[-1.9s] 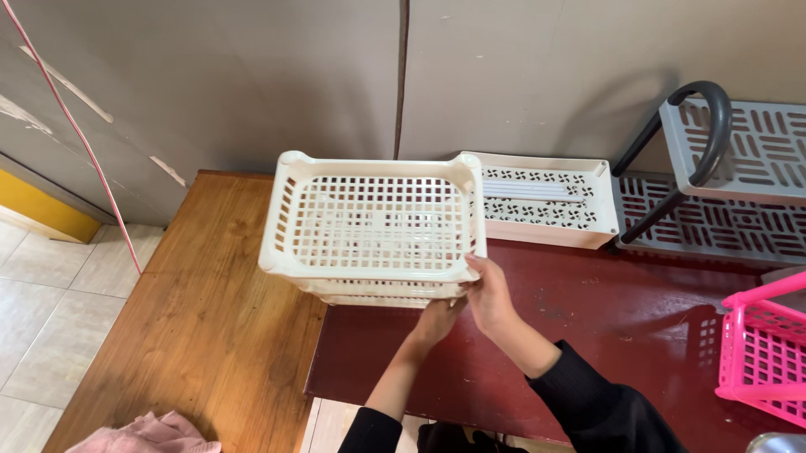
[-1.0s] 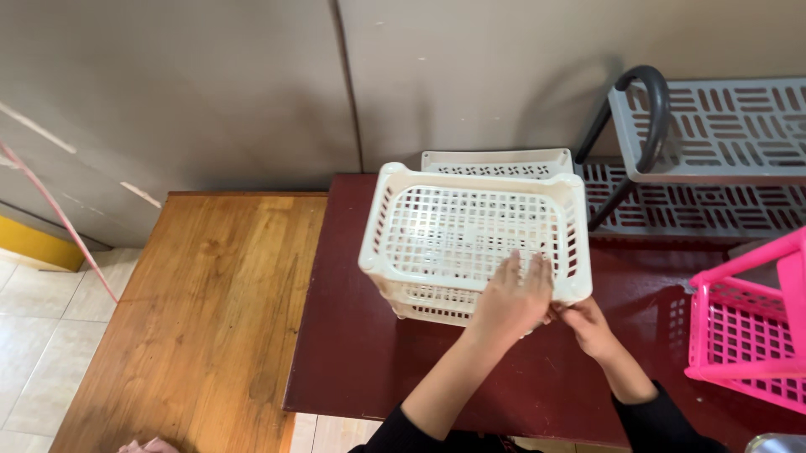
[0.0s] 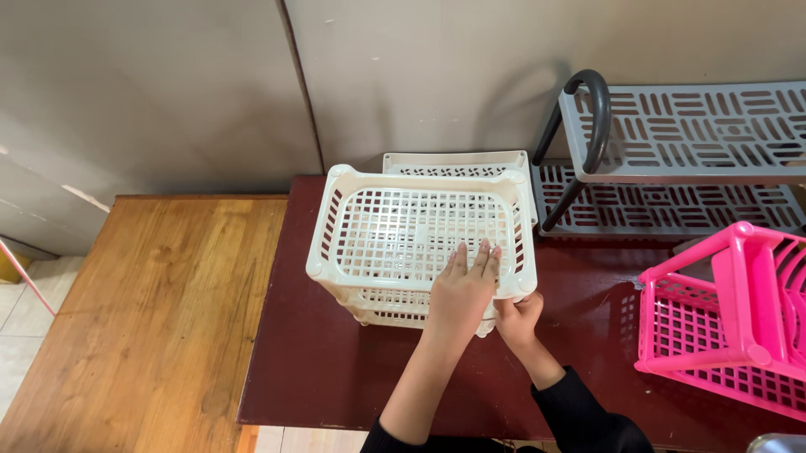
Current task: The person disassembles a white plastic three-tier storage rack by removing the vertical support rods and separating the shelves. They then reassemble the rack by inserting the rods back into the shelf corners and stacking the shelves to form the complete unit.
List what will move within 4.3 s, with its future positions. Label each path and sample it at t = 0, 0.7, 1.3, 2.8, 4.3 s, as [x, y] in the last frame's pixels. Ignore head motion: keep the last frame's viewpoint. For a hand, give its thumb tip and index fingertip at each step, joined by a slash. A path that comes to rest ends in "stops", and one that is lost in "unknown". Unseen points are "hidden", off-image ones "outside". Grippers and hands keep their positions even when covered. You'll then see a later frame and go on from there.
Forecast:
white three-tier plastic rack: [422, 245] [420, 246] [471, 253] [470, 262] [481, 255]
short white plastic rack foot: hidden [478, 338] [511, 369] [550, 362] [547, 354]
short white plastic rack foot: hidden [358, 326] hidden [383, 354] [392, 334]
short white plastic rack foot: hidden hidden hidden [503, 358] [524, 357]
short white plastic rack foot: hidden hidden hidden [387, 336] [403, 330]
left hand: [484, 275]/[493, 246] [443, 318]/[441, 297] [380, 311]/[370, 302] [487, 359]/[456, 347] [491, 342]/[475, 320]
right hand: [500, 285]/[495, 289] [473, 318]/[508, 279] [517, 302]/[519, 304] [535, 361]/[554, 368] [537, 359]/[536, 360]

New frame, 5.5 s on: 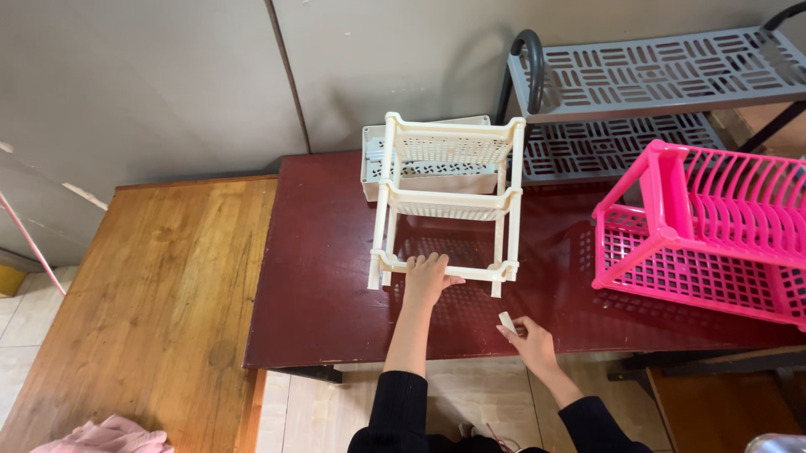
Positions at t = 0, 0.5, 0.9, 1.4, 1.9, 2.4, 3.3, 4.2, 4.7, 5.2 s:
short white plastic rack foot: [508, 323] [534, 301] [534, 298] [541, 293] stops
short white plastic rack foot: [374, 276] [376, 280] [376, 278] [378, 274] [379, 272] hidden hidden [369, 310] [336, 227] [392, 225]
short white plastic rack foot: [496, 289] [498, 291] [499, 292] [497, 290] [497, 290] [495, 289] [496, 290] [499, 288] [500, 290] [474, 285]
short white plastic rack foot: [387, 278] [389, 279] [389, 279] [389, 278] [390, 277] hidden hidden [391, 278] [391, 289] [372, 286]
left hand: [463, 282]/[441, 267] [463, 283]/[443, 266] [465, 283]/[445, 267] [466, 283]/[447, 270] [463, 279]/[448, 270] [384, 280]/[373, 282] [383, 277]/[375, 276] [367, 311]/[359, 314] [351, 234]/[342, 230] [440, 252]/[436, 238]
right hand: [501, 328]/[513, 327] [528, 305]/[533, 294] [527, 303]/[534, 290] [531, 297]/[547, 284] [495, 250]/[514, 245] [506, 252]/[506, 251] [508, 252]/[514, 246] [512, 245]/[520, 240] [516, 250]/[522, 245] [485, 239]/[500, 221]

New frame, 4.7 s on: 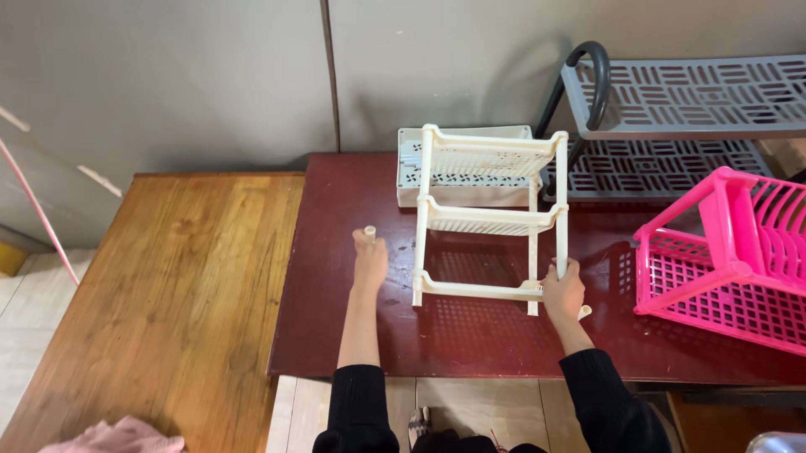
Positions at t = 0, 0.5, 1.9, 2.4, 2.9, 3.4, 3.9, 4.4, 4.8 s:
white three-tier plastic rack: [491, 218] [476, 216] [486, 214] [486, 215] [481, 212] [441, 196] [427, 193] stops
short white plastic rack foot: [369, 233] [462, 247] [564, 310] [559, 291] stops
short white plastic rack foot: [533, 307] [509, 302] [506, 300] [506, 300] [510, 306] [512, 294] [485, 276] [493, 286] [492, 285]
left hand: [379, 239]/[369, 233] [479, 265]/[473, 250] [497, 297]/[468, 285] [497, 307]/[465, 291] [478, 303]/[452, 293] [414, 292]/[396, 275] [367, 258]/[359, 239] [470, 271]/[444, 272] [470, 270]/[442, 276]
right hand: [553, 267]/[559, 261] [531, 256]/[548, 239] [592, 318]/[604, 303] [608, 310]/[654, 301] [571, 296]/[581, 298] [535, 263]/[508, 279] [491, 257]/[494, 262] [518, 270]/[497, 306] [518, 281]/[497, 310]

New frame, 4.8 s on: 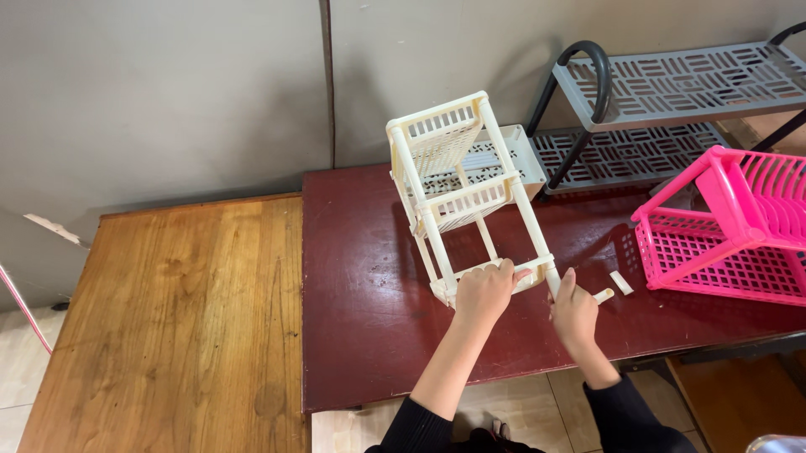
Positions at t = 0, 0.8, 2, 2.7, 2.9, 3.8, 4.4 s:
white three-tier plastic rack: [469, 204] [473, 201] [468, 194] [457, 192] [455, 192] [392, 225] [374, 241]
short white plastic rack foot: [554, 282] [562, 290] [577, 292] [573, 281] [575, 285] stops
short white plastic rack foot: hidden hidden hidden hidden hidden [489, 248] [469, 255]
left hand: [530, 271]/[500, 281] [535, 274]/[505, 282] [535, 261]/[507, 274] [521, 257]/[491, 271] [515, 255]/[487, 268] [354, 279]/[363, 282] [429, 265]/[415, 276]
right hand: [569, 276]/[551, 307] [577, 286]/[564, 314] [569, 288]/[574, 274] [566, 287]/[582, 263] [570, 290]/[588, 258] [493, 253]/[490, 263] [473, 264]/[474, 270]

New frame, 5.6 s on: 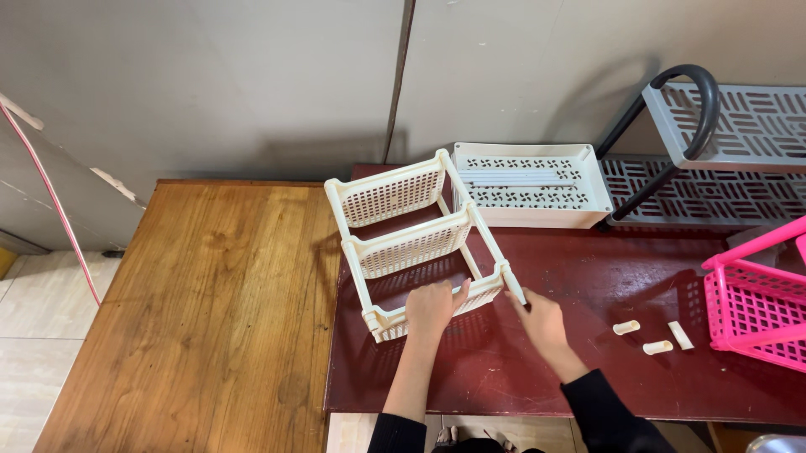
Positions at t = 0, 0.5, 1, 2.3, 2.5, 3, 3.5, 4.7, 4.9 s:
white three-tier plastic rack: [413, 245] [414, 243] [415, 247] [427, 263] [429, 267] [421, 271] [417, 263] [428, 263] [427, 266]
short white plastic rack foot: [514, 286] [513, 333] [574, 320] [598, 312] stops
left hand: [468, 283]/[443, 300] [470, 282]/[445, 300] [468, 283]/[444, 297] [482, 298]/[452, 295] [488, 306]/[456, 304] [486, 304]/[459, 306] [489, 303]/[458, 316] [500, 277]/[449, 287] [496, 247]/[492, 251]
right hand: [511, 296]/[519, 292] [512, 333]/[511, 342] [559, 323]/[561, 315] [592, 331]/[603, 274] [579, 309]/[582, 273] [520, 269]/[504, 262] [504, 262]/[499, 272] [509, 268]/[501, 277] [508, 269]/[501, 277]

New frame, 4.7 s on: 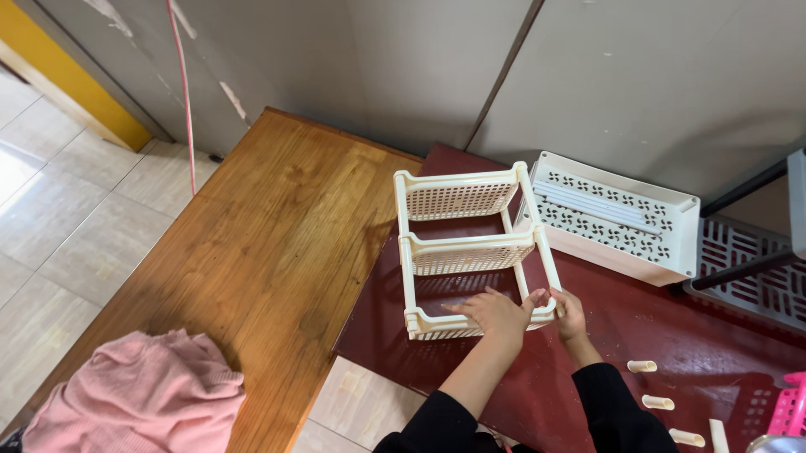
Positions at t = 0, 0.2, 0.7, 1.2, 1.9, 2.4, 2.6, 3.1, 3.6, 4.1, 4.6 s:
left hand: [539, 292]/[484, 285] [546, 262]/[541, 265] [548, 256]/[550, 264] [545, 250]/[546, 265] [543, 256]/[542, 265] [549, 270]/[535, 264] [555, 290]/[544, 283] [456, 279]/[452, 251] [426, 290]/[398, 268] [428, 260]/[418, 254] [435, 259]/[439, 265]
right hand: [554, 288]/[542, 295] [553, 289]/[542, 295] [548, 309]/[537, 316] [546, 307]/[533, 312] [547, 315]/[532, 317] [547, 311]/[536, 312] [548, 308]/[537, 304] [553, 308]/[538, 308] [561, 305]/[543, 307] [572, 292]/[561, 289] [583, 268]/[586, 265]

